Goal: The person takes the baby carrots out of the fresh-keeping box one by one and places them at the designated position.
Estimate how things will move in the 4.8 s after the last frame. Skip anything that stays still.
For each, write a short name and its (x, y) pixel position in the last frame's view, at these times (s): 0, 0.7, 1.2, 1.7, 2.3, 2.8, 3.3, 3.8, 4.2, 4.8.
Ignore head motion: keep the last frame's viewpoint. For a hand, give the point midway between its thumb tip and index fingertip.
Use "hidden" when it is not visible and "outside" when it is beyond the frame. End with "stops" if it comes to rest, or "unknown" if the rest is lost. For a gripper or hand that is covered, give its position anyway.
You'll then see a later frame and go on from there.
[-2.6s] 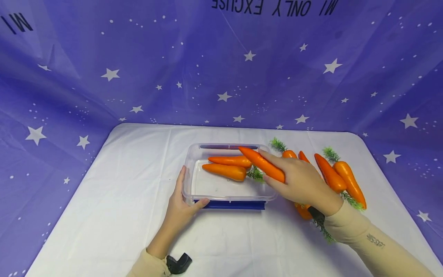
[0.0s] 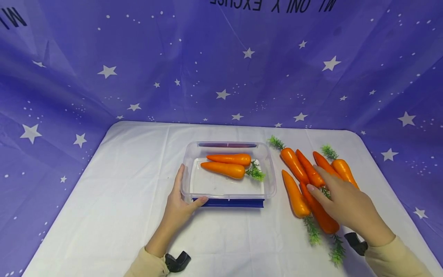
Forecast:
orange toy carrot: (226, 169) (226, 169) (226, 169) (223, 169) (221, 169) (218, 171) (214, 173) stops
right hand: (309, 178) (255, 164) (234, 169) (226, 172) (221, 172) (223, 176) (218, 176) (216, 176) (214, 176) (209, 177)

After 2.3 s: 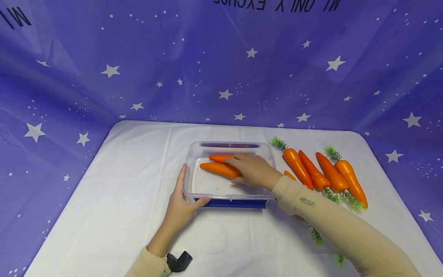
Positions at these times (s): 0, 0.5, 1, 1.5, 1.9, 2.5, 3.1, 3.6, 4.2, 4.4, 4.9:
orange toy carrot: (224, 169) (221, 172) (216, 174) (216, 175) (216, 175) (214, 176) (216, 174) (219, 166) (250, 159) (265, 163) (303, 170)
right hand: (223, 172) (225, 176) (220, 176) (218, 177) (216, 176) (211, 177) (214, 174) (218, 165) (247, 158) (262, 161) (299, 167)

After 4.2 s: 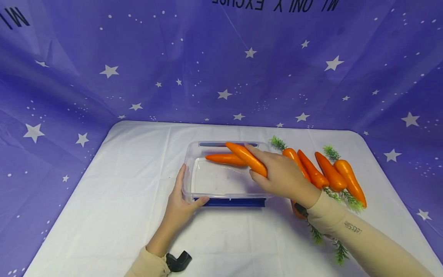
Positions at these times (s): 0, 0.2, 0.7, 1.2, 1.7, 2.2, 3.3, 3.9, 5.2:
orange toy carrot: (249, 158) (264, 162) (301, 169) (328, 186) (332, 193) (332, 199) (316, 188) stops
right hand: (247, 158) (261, 160) (298, 166) (324, 183) (333, 191) (332, 198) (315, 168) (258, 155) (230, 164)

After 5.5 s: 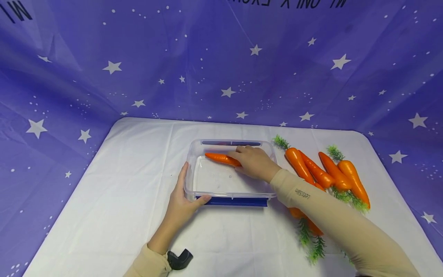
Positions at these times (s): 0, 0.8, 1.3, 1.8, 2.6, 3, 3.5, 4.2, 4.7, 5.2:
slender orange toy carrot: (226, 159) (218, 161) (217, 164) (217, 166) (216, 166) (218, 163) (227, 158) (286, 164) (352, 192) (355, 202)
right hand: (229, 163) (220, 164) (218, 167) (216, 168) (215, 167) (215, 164) (224, 158) (282, 161) (349, 188) (355, 198)

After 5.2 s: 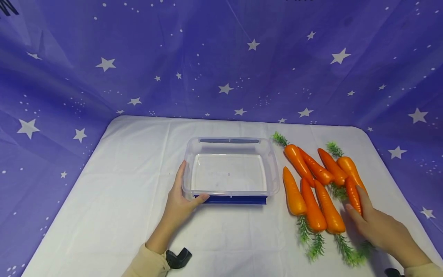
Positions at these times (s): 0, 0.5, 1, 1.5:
slender orange toy carrot: (354, 199) (349, 204) (349, 209) (352, 214)
right hand: (354, 195) (349, 200) (348, 203) unknown

